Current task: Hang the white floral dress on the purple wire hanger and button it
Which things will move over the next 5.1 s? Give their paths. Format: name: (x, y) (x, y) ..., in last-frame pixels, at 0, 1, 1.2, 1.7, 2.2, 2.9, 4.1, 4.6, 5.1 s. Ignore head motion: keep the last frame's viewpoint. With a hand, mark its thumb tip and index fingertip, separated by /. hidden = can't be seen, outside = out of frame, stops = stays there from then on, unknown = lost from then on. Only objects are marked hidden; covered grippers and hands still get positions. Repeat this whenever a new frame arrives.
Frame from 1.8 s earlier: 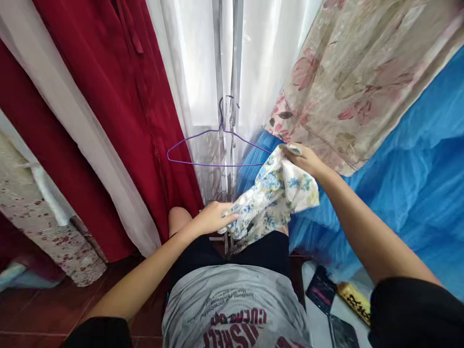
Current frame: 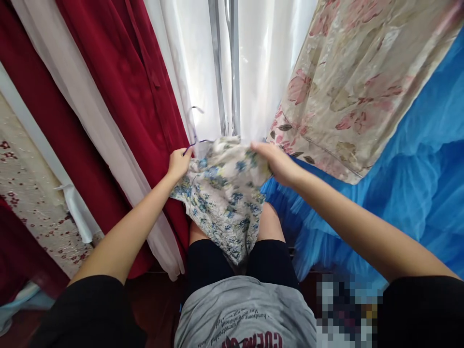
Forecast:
white floral dress: (226, 196) (229, 205) (237, 199) (236, 211) (240, 209) (235, 210) (237, 198) (242, 201) (238, 205)
purple wire hanger: (199, 144) (246, 145) (256, 137) (236, 156) stops
right hand: (251, 142)/(239, 151) (265, 176)/(272, 143) (270, 165)/(278, 134) (257, 178)/(254, 147) (244, 224)/(249, 227) (250, 230)/(256, 252) (241, 157)/(247, 160) (245, 157)/(244, 167) (238, 173)/(242, 187)

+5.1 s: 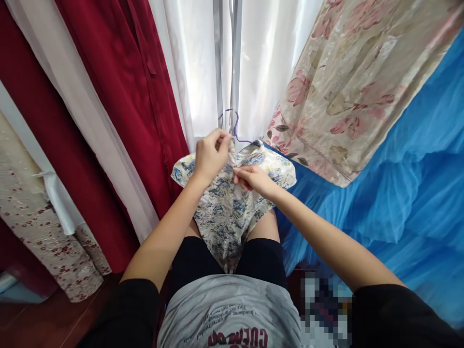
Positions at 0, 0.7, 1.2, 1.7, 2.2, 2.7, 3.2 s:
white floral dress: (232, 201) (248, 197) (250, 197) (259, 218) (250, 255) (227, 226) (226, 207)
left hand: (227, 134)/(229, 139) (206, 187)/(205, 192) (237, 184)/(242, 185) (254, 211)/(267, 201) (226, 238)/(233, 239) (179, 203)/(183, 202) (183, 167)/(185, 166)
right hand: (233, 169)/(236, 183) (258, 192)/(260, 204) (250, 218)/(251, 211) (254, 237)/(259, 241) (263, 263)/(263, 249) (258, 199)/(252, 185) (260, 179)/(252, 176)

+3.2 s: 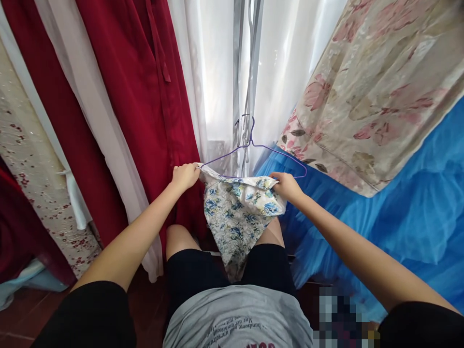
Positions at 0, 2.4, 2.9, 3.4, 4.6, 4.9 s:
white floral dress: (238, 213) hidden hidden (229, 209) (237, 201) (235, 202)
purple wire hanger: (252, 157) hidden hidden (242, 160) stops
right hand: (274, 185)/(267, 182) (310, 314)/(275, 239) (299, 257)/(280, 247) (265, 242)/(258, 248) (252, 232)/(255, 241) (251, 230)/(256, 239)

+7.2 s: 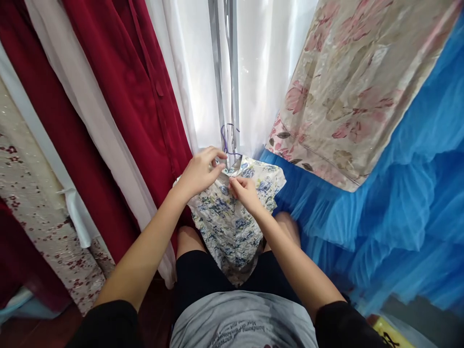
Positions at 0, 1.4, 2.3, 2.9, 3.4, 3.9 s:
white floral dress: (232, 213) (244, 253) (279, 253) (262, 202) (236, 214) (232, 204)
left hand: (223, 161)/(226, 161) (240, 213)/(241, 215) (250, 268)/(236, 265) (238, 236)/(233, 236) (198, 210)/(194, 213) (188, 164)/(192, 162)
right hand: (228, 178)/(229, 190) (242, 219)/(235, 224) (298, 207)/(297, 208) (267, 160)/(267, 155) (254, 167)/(254, 167) unknown

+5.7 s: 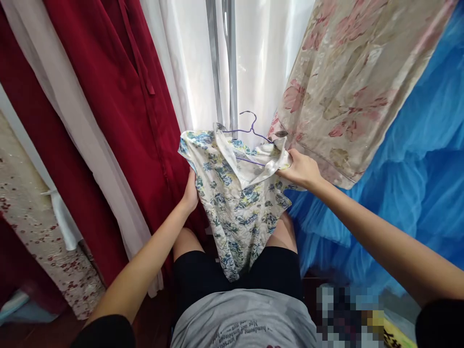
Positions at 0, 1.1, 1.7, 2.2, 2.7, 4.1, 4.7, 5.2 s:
white floral dress: (236, 198) (234, 206) (239, 203) (234, 200) (242, 201) (253, 213) (262, 244) (254, 243)
purple wire hanger: (251, 143) (238, 154) stops
left hand: (195, 168)/(210, 168) (226, 230)/(224, 226) (246, 235)/(244, 228) (241, 238)/(243, 242) (233, 212)/(235, 203) (214, 200)/(216, 205) (255, 223)/(263, 221) unknown
right hand: (275, 169)/(284, 160) (241, 216)/(242, 226) (243, 227)/(241, 236) (244, 179)/(244, 186) (244, 167)/(241, 176) (275, 215)/(273, 223) (244, 262)/(238, 252) (278, 231)/(269, 231)

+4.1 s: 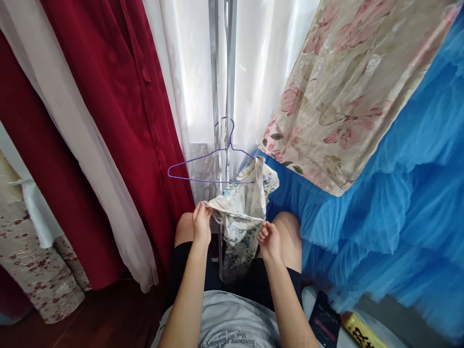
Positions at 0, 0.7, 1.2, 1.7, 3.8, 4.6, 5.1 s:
white floral dress: (243, 215) (249, 248) (242, 247) (217, 213) (245, 216) hidden hidden
left hand: (204, 199)/(206, 204) (244, 227)/(253, 224) unknown
right hand: (265, 218)/(263, 225) (230, 266)/(225, 255) (268, 237)/(258, 235) (241, 185)/(239, 186) (295, 216)/(265, 201) (253, 292)/(234, 283) (238, 236)/(234, 243)

